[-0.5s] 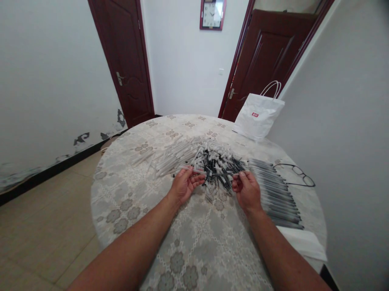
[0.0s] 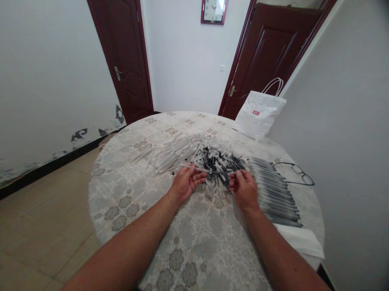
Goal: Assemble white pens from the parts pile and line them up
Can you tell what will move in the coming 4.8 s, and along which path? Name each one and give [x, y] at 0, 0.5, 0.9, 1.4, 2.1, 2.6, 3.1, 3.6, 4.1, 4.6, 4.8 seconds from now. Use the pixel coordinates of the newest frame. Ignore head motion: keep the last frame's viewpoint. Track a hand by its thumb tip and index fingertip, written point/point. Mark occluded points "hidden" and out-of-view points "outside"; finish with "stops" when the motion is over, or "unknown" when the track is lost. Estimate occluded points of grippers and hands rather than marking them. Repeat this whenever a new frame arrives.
translucent white pen barrel: [196, 168] [202, 173] [187, 164] [190, 166] [189, 167] [192, 167] [192, 167] [194, 168] stops
thin ink refill: [227, 173] [212, 179] hidden hidden hidden hidden hidden hidden hidden hidden hidden
left hand: [196, 167]/[196, 167] [198, 170]/[202, 171] [185, 162]/[189, 163] [191, 166]/[192, 165] [193, 167]/[193, 166] [194, 166]/[193, 166] [195, 166]/[193, 166] [196, 167]/[194, 166] [197, 168]/[195, 167] stops
right hand: [237, 172]/[236, 173] [213, 181]/[213, 183] [202, 182]/[205, 182] [204, 184]/[206, 185] [209, 185]/[207, 184] [208, 177]/[209, 176] [210, 172]/[209, 170] [208, 173]/[208, 172] [209, 174]/[208, 172] [213, 172]/[210, 181] [212, 174]/[210, 175]

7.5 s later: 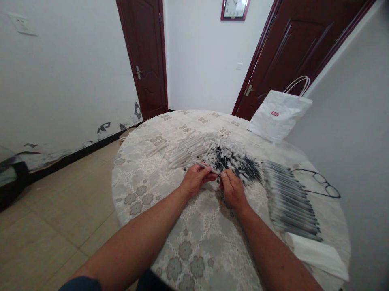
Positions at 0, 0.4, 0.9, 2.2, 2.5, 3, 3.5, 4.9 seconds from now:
translucent white pen barrel: [208, 168] [208, 168] [229, 162] [221, 167] [219, 168] [219, 165] [217, 166] [204, 171]
left hand: [211, 168]/[210, 168] [211, 168]/[211, 170] [197, 170]/[197, 169] [199, 169]/[197, 165] [199, 168]/[198, 164] [201, 171]/[203, 164] [194, 164]/[191, 164] [192, 163]/[191, 163]
right hand: [223, 173]/[222, 182] [223, 174]/[219, 175] [239, 168]/[234, 166] unknown

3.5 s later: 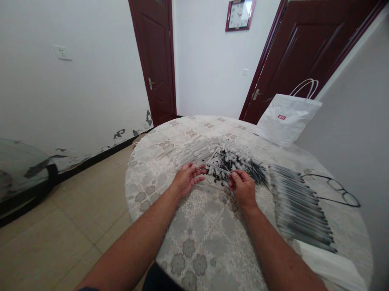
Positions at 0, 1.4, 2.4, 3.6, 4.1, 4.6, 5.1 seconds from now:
translucent white pen barrel: [219, 168] [206, 172] [232, 177] [273, 165] [276, 165] stops
left hand: [198, 166]/[195, 166] [197, 165]/[196, 165] [212, 173]/[210, 177] [211, 175]/[210, 179] [207, 173]/[207, 173] [208, 175]/[209, 175] [210, 171]/[212, 173]
right hand: [232, 173]/[231, 174] [219, 180]/[217, 178] [240, 183]/[239, 182] [274, 171]/[271, 170] [218, 179]/[222, 176] [219, 171]/[223, 172] [214, 181]/[214, 182]

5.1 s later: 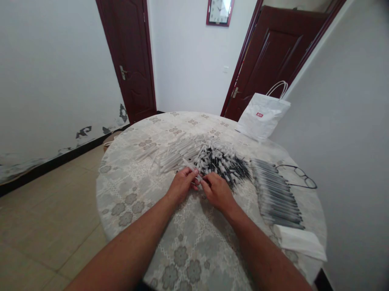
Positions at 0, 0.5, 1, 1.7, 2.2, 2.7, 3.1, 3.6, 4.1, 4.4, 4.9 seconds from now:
thin ink refill: hidden hidden [225, 167] [210, 173] [211, 170] [208, 167] hidden hidden hidden hidden hidden
left hand: [199, 171]/[201, 173] [199, 170]/[199, 174] [198, 169]/[197, 171] [194, 168]/[193, 169] [196, 169]/[195, 170] [194, 168]/[196, 170] [194, 168]/[195, 170] [196, 170]/[196, 169] [190, 166]/[188, 167] [190, 166]/[189, 167] [194, 168]/[193, 168]
right hand: [204, 181]/[203, 182] [227, 176]/[227, 175] [224, 170]/[224, 171] [212, 175]/[212, 174] [222, 170]/[216, 166] [215, 173]/[209, 168] [205, 186]/[204, 187] [211, 175]/[211, 173] [210, 179]/[206, 176] [207, 185]/[207, 186] [210, 176]/[207, 172]

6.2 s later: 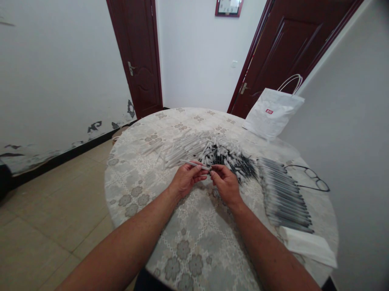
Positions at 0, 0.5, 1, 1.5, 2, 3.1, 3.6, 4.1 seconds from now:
right hand: [213, 172]/[212, 168] [214, 172]/[211, 169] [216, 172]/[214, 170] [215, 173]/[214, 183] [214, 173]/[214, 181] [214, 173]/[212, 180] [213, 174]/[211, 179] [211, 175]/[208, 178]

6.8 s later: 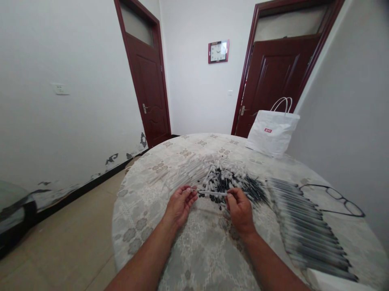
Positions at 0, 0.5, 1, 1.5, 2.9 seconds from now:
translucent white pen barrel: [212, 193] [209, 194] [203, 195] [199, 194] [283, 179]
left hand: [191, 190]/[189, 187] [193, 191]/[190, 188] [190, 188]/[188, 185] [190, 188]/[190, 186] [213, 203]/[213, 205]

